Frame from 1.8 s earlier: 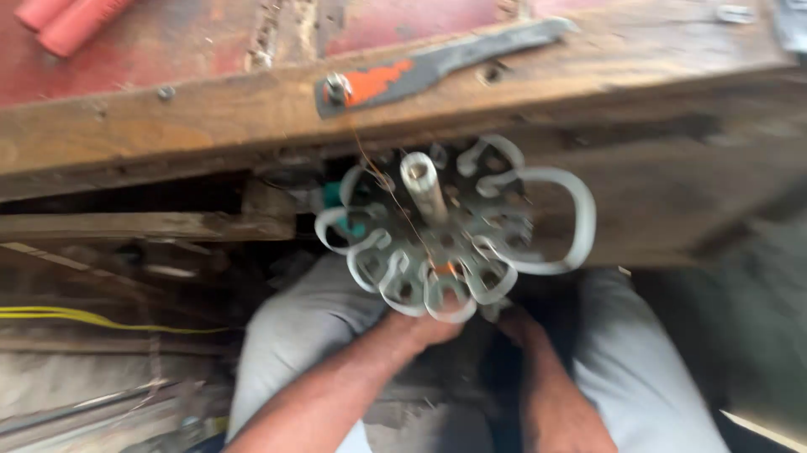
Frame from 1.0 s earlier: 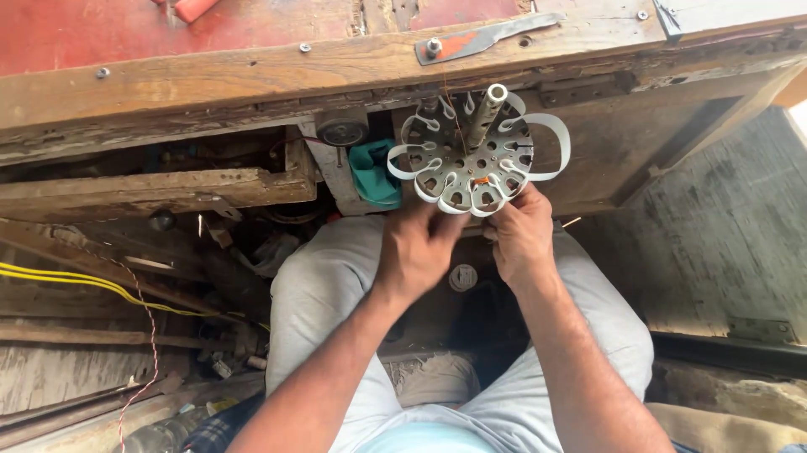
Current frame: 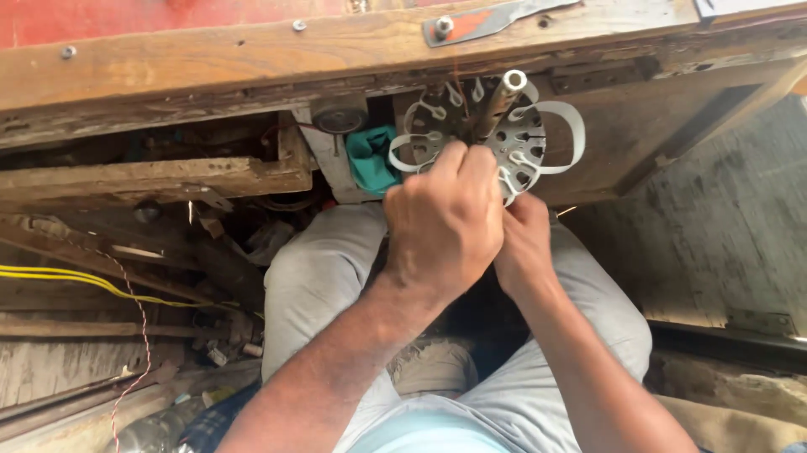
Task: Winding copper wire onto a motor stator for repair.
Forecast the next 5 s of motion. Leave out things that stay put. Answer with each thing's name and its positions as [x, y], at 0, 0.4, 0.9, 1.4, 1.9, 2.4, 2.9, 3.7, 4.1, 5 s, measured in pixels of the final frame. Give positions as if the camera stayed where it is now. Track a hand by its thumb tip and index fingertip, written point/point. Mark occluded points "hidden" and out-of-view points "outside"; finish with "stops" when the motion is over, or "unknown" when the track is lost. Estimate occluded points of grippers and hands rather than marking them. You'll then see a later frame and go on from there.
thin copper winding wire: [499, 191] [510, 190] [507, 204] [494, 228] [513, 186] [505, 221] [496, 195] [512, 221] [502, 227] [510, 196]
left hand: [502, 189]/[490, 199] [462, 182]/[462, 180] [493, 203]/[486, 218] [491, 218]/[500, 227] [459, 191]/[457, 189] [497, 216]/[482, 235] [492, 204]/[486, 215] [502, 217]/[487, 235] [490, 231]/[499, 232] [512, 213]/[500, 217]
right hand: [493, 198]/[484, 204] [525, 216]/[513, 209] [491, 199]/[485, 200] [506, 235]/[490, 239] [532, 214]/[517, 203] [508, 216]/[499, 218] [493, 209]/[480, 208] [511, 209]/[501, 206] [517, 228]/[507, 223] [504, 196]/[497, 196]

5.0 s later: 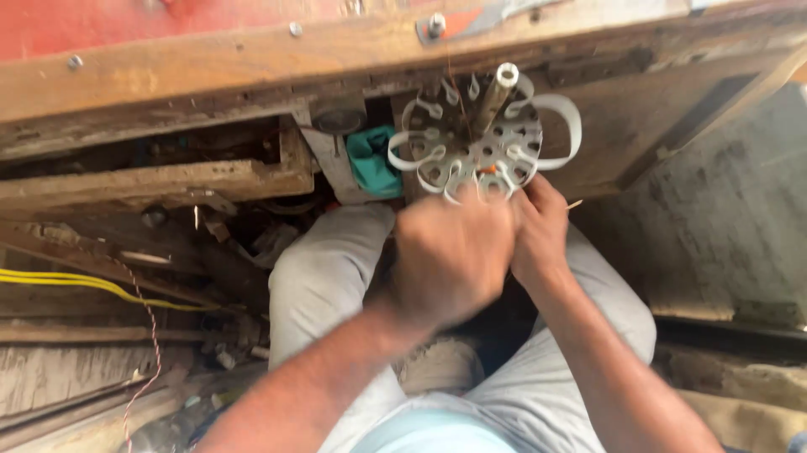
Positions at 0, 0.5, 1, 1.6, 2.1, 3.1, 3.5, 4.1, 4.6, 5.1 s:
thin copper winding wire: [507, 196] [510, 225] [503, 198] [491, 196] [501, 192] [497, 219] [488, 224] [491, 193] [493, 211] [487, 225]
left hand: [508, 213]/[496, 217] [496, 243]/[513, 244] [451, 195]/[445, 195] [483, 186]/[469, 196] [453, 187]/[453, 175] [494, 205]/[493, 210] [469, 213]/[460, 222] [484, 170]/[470, 185] [471, 189]/[455, 164] [471, 210]/[467, 197]
right hand: [501, 196]/[494, 196] [499, 235]/[485, 236] [521, 221]/[509, 209] [492, 208]/[484, 211] [531, 219]/[515, 207] [494, 238]/[481, 240] [503, 241]/[493, 234] [484, 198]/[477, 207] [486, 206]/[480, 211] [504, 238]/[496, 234]

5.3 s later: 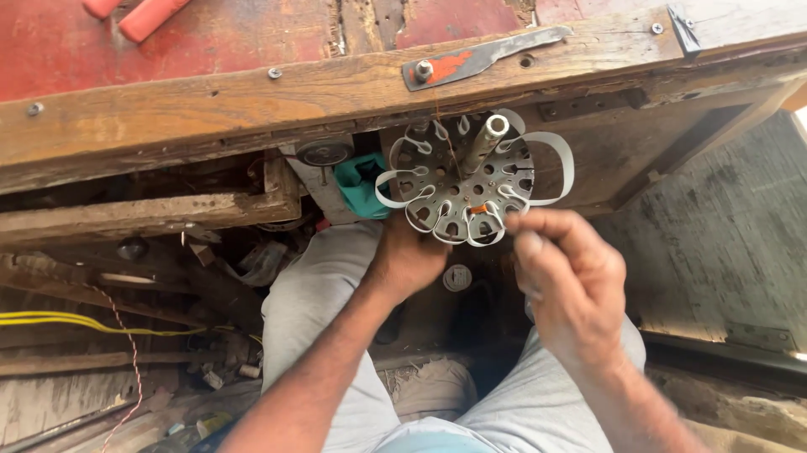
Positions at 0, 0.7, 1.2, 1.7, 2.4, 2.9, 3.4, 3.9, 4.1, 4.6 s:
thin copper winding wire: [504, 221] [498, 250] [499, 254] [487, 220] [501, 207] [488, 252] [505, 224] [499, 247] [501, 251] [494, 224]
left hand: [452, 222]/[452, 214] [496, 248]/[473, 266] [502, 258]/[506, 260] [446, 228]/[452, 221] [446, 214]/[443, 213] [465, 233]/[462, 236] [501, 243]/[485, 249] [513, 272]/[520, 279] [503, 251]/[484, 252] [492, 245]/[492, 254]
right hand: [525, 249]/[512, 234] [501, 255]/[494, 246] [491, 269]/[478, 269] [510, 252]/[496, 238] [524, 258]/[511, 243] [502, 254]/[493, 252] [498, 226]/[492, 226] [497, 254]/[488, 256] [501, 236]/[494, 242] [489, 238]/[479, 242]

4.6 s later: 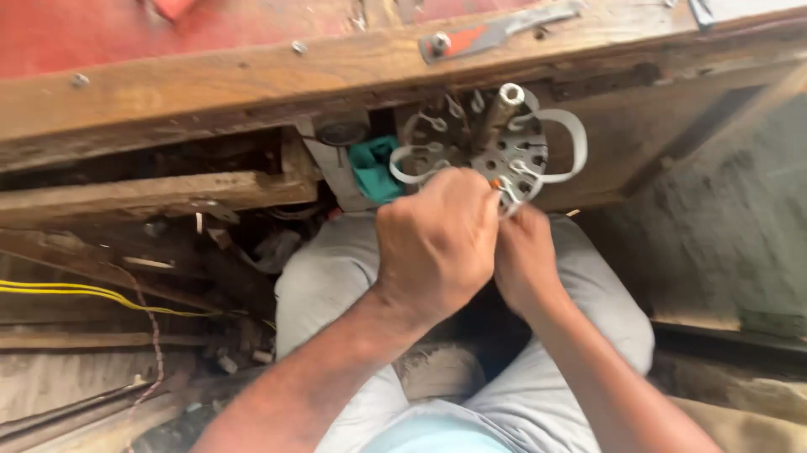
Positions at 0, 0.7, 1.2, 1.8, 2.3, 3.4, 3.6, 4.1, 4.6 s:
thin copper winding wire: [499, 206] [515, 239] [510, 210] [500, 240] [499, 218] [509, 198] [501, 245] [493, 229] [496, 212]
left hand: [496, 223]/[497, 233] [532, 253]/[533, 271] [505, 222]/[482, 235] [507, 226]/[510, 237] [443, 196]/[436, 214] [476, 212]/[478, 221] [498, 235]/[517, 249] [468, 215]/[457, 229] [502, 211]/[490, 214]
right hand: [494, 222]/[485, 226] [538, 273]/[529, 250] [502, 207]/[495, 207] [514, 255]/[501, 252] [512, 234]/[504, 231] [532, 231]/[518, 214] [516, 266]/[504, 260] [507, 237]/[497, 234] [491, 222]/[484, 226]

